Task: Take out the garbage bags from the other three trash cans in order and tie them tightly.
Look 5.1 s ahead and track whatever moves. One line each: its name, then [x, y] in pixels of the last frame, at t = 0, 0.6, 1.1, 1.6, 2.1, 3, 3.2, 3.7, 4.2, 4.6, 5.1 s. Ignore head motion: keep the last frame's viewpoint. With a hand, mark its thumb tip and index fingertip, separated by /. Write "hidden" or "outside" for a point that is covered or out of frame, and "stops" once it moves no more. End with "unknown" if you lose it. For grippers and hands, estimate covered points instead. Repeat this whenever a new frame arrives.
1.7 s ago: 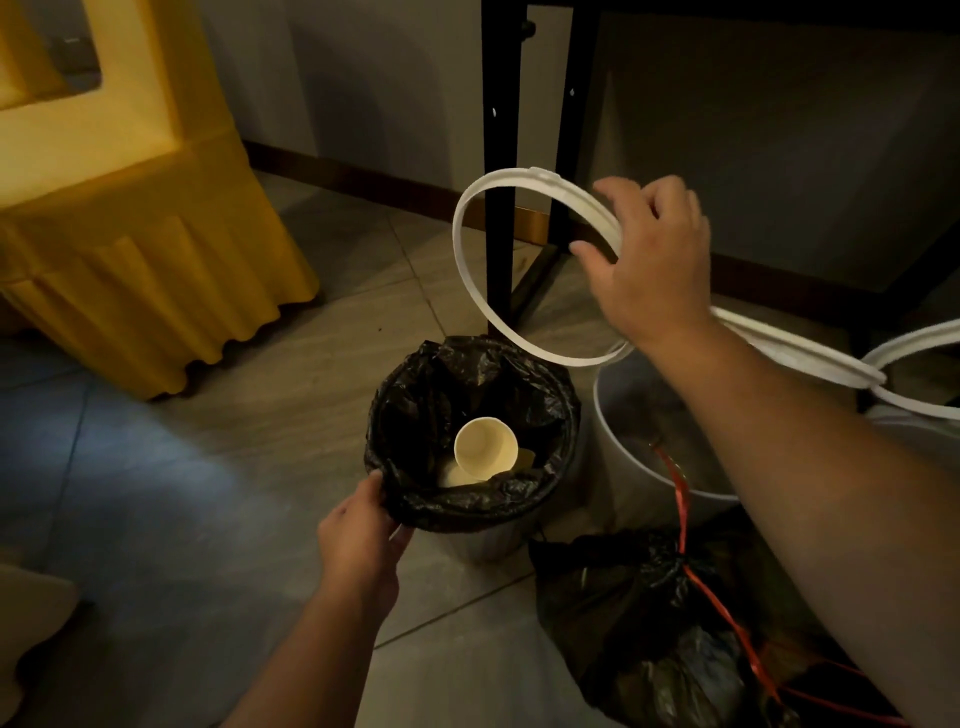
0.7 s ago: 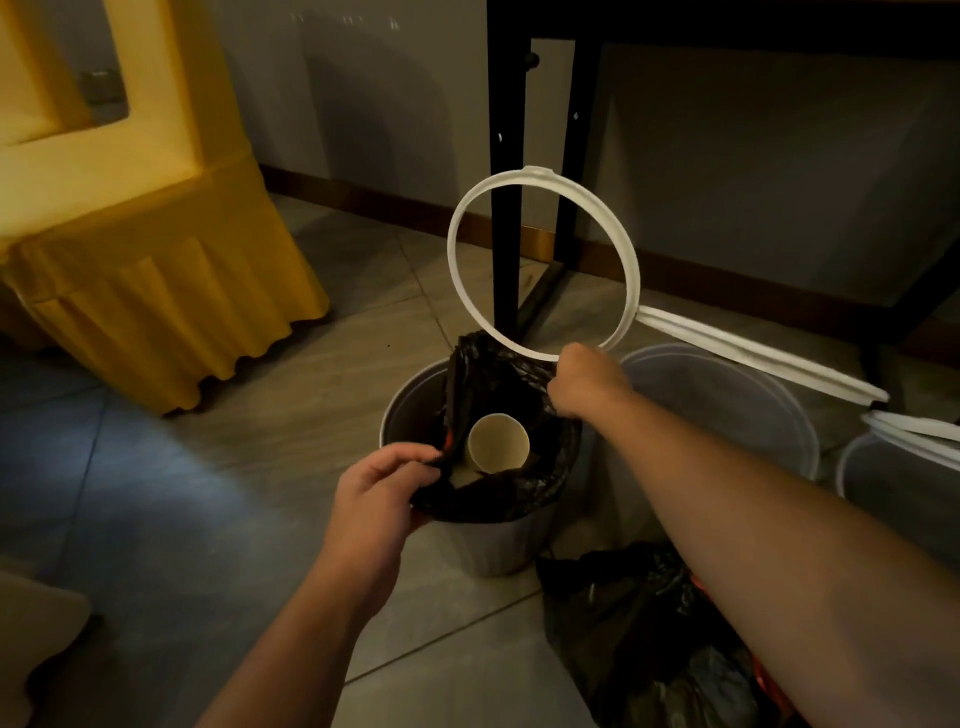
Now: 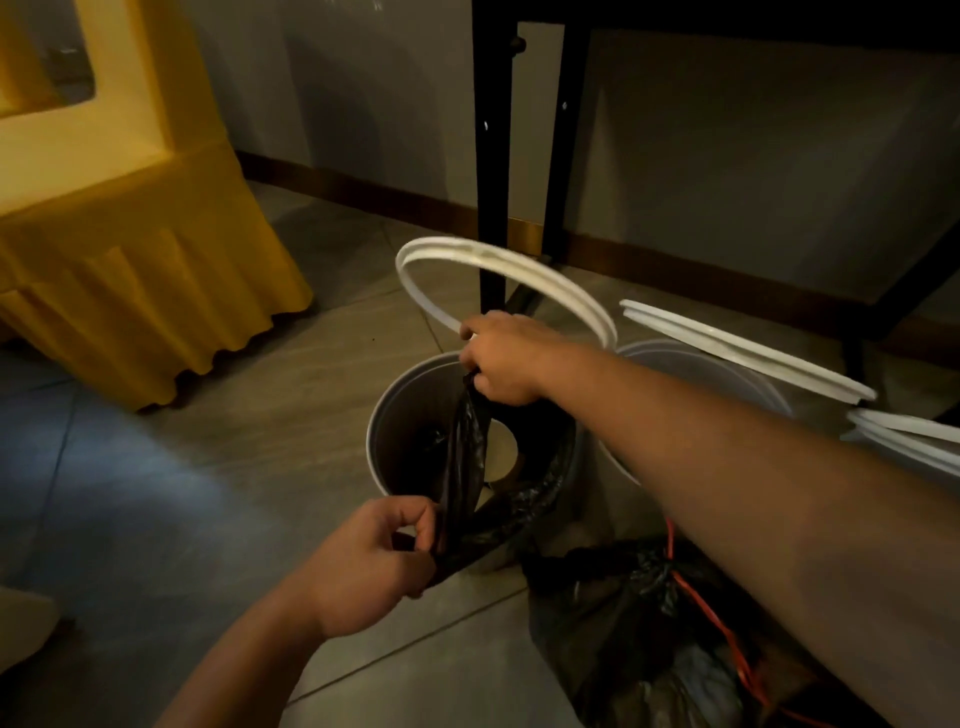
filled black garbage bag with red drawstring: [499, 468] [492, 477] [479, 467] [464, 464] [456, 463] [464, 428] [465, 428] [467, 461] [464, 476] [438, 482] [440, 481]
left hand: [426, 575]/[420, 562] [433, 451]/[430, 466] [368, 408]/[360, 417] [338, 425]/[332, 427] [350, 470]/[362, 466] [332, 395]/[341, 394] [388, 352]/[400, 350] [408, 284]/[440, 311] [385, 255]/[443, 303] [394, 226]/[439, 275] [412, 210]/[430, 250]
right hand: [478, 381]/[475, 375] [450, 386]/[462, 364] [537, 353]/[528, 343] [566, 345]/[559, 358] [571, 406]/[568, 392] [520, 327]/[520, 329] [482, 327]/[484, 327] [456, 334]/[432, 296] [421, 438]/[416, 374] [405, 420]/[426, 432] [412, 413]/[420, 421]

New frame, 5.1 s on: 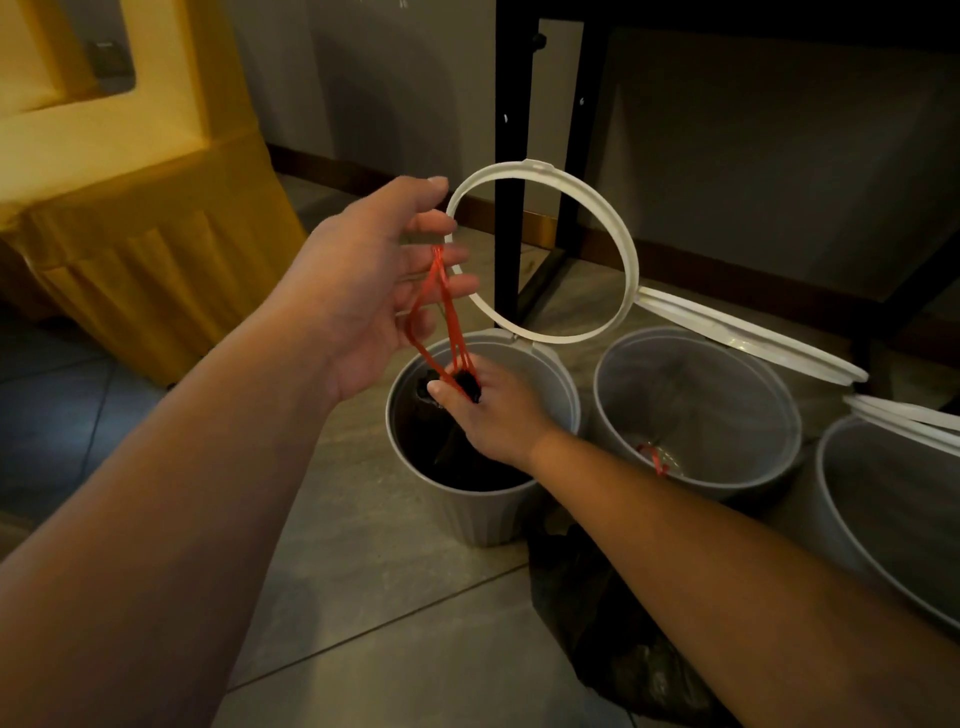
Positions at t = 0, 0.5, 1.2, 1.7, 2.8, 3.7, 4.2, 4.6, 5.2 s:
filled black garbage bag with red drawstring: [458, 437] [461, 434] [487, 434] [485, 430] [485, 443] stops
left hand: [443, 186]/[456, 224] [449, 296]/[456, 240] [363, 337]/[361, 347] [299, 301]/[298, 275] [503, 307]/[505, 350] [494, 393]/[489, 376] [478, 399]/[467, 378] [459, 385]/[457, 368] [453, 405]/[459, 390]
right hand: [431, 382]/[439, 388] [431, 371]/[449, 345] [563, 254]/[549, 273] [615, 308]/[600, 306] [524, 331]/[528, 328] [481, 394]/[483, 364] [487, 375]/[499, 370] [502, 364]/[486, 364] [509, 380]/[491, 372]

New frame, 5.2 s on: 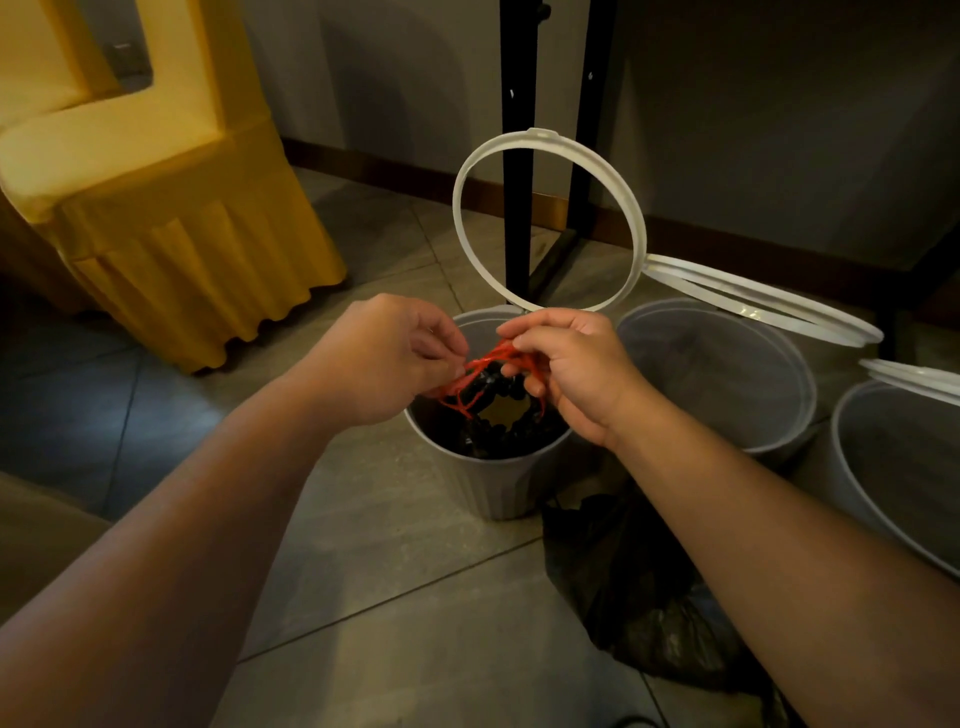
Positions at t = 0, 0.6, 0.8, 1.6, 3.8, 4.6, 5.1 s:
left hand: [463, 369]/[468, 354] [438, 341]/[444, 319] [430, 337]/[433, 316] [413, 393]/[421, 394] unknown
right hand: [518, 346]/[500, 337] [540, 339]/[523, 328] [551, 332]/[535, 319] [608, 304]/[601, 302] unknown

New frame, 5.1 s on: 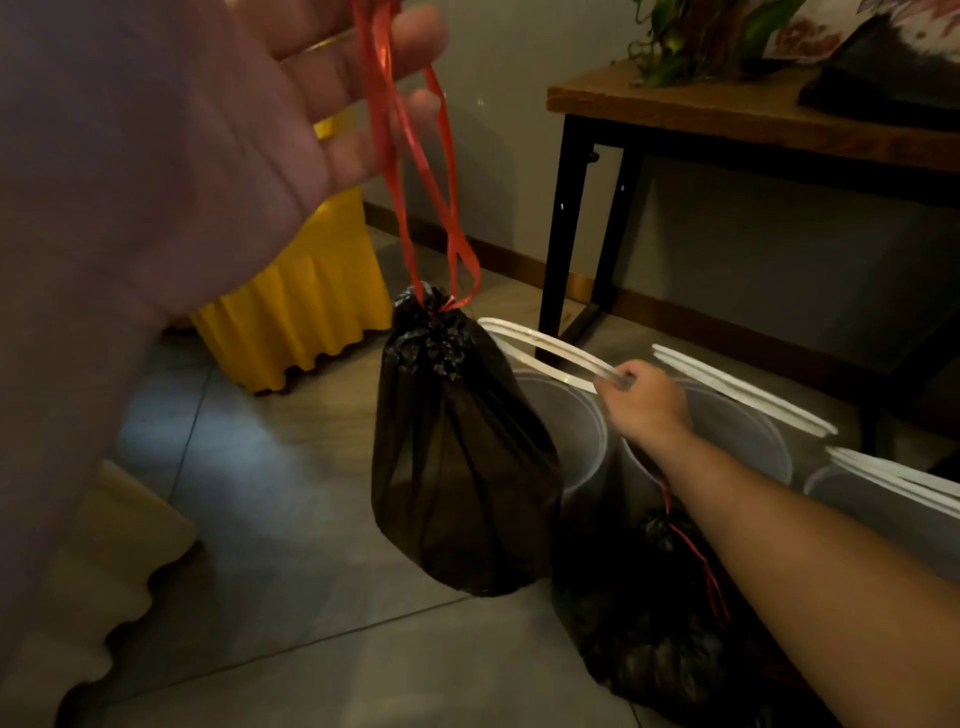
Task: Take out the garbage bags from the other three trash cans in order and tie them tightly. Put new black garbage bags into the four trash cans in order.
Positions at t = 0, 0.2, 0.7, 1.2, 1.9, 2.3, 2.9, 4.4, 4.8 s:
white trash can retaining ring: hidden hidden hidden hidden [550, 353] [538, 369] [530, 382] [522, 403] [522, 403]
new empty black garbage bag: [885, 75] [885, 75] [885, 75] [885, 75] [885, 75] [885, 75] [885, 75] outside outside

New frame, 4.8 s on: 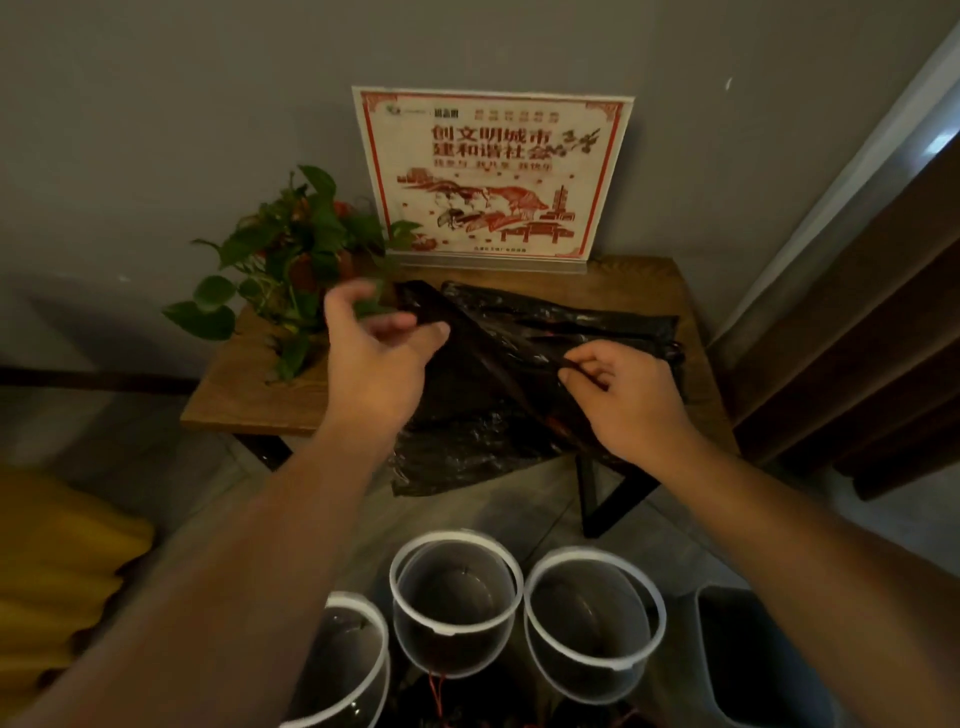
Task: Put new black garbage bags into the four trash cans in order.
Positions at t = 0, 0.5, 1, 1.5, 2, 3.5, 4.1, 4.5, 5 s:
new empty black garbage bag: [495, 393] [539, 555] outside outside outside outside outside outside outside
left hand: [446, 324]/[385, 284] [435, 454]/[427, 420] outside/[107, 615] outside outside outside outside outside outside
right hand: [564, 372]/[560, 361] [523, 463]/[522, 455] [603, 554]/[616, 558] [432, 655]/[421, 612] [455, 725]/[423, 623] outside outside outside outside

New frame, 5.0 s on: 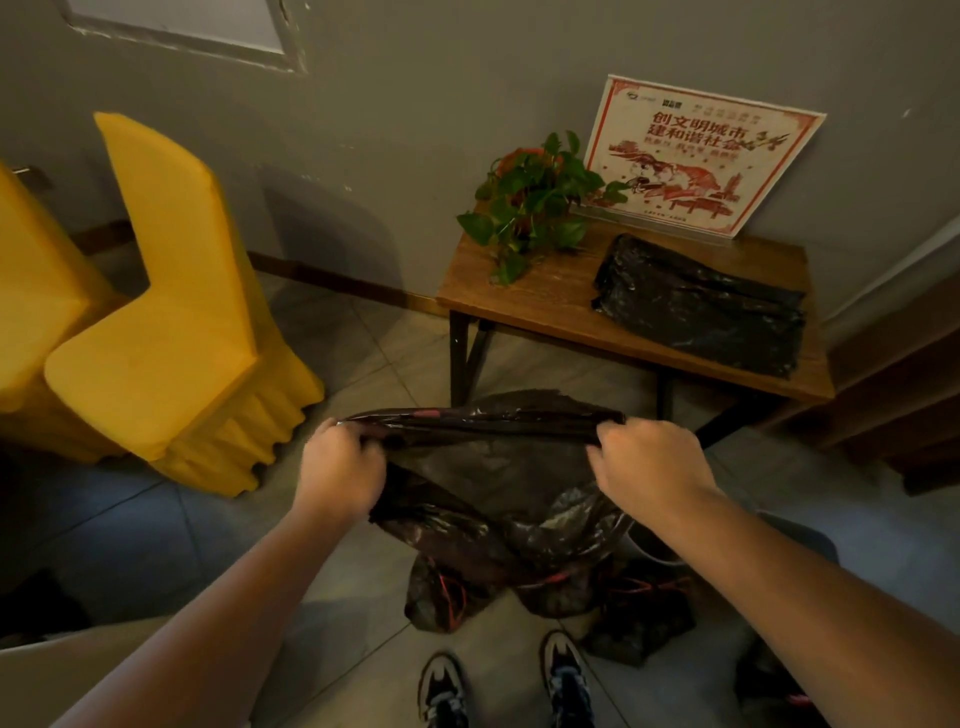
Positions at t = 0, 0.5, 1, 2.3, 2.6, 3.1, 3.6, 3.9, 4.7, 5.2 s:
new empty black garbage bag: [498, 488] [511, 483] [514, 485] [487, 509] [492, 525] [488, 575] [453, 560] [462, 521] [469, 514] [472, 511]
left hand: [369, 439]/[383, 434] [399, 508]/[419, 466] [428, 477]/[430, 424] [386, 519]/[393, 484] [400, 520]/[403, 502] [419, 566]/[416, 543] [419, 559]/[415, 541] [437, 521]/[432, 486] unknown
right hand: [597, 446]/[607, 446] [640, 473]/[617, 444] [620, 468]/[609, 449] [591, 489]/[579, 477] [571, 509]/[568, 486] [556, 555]/[544, 529] [504, 562]/[487, 540] [496, 517]/[493, 487] unknown

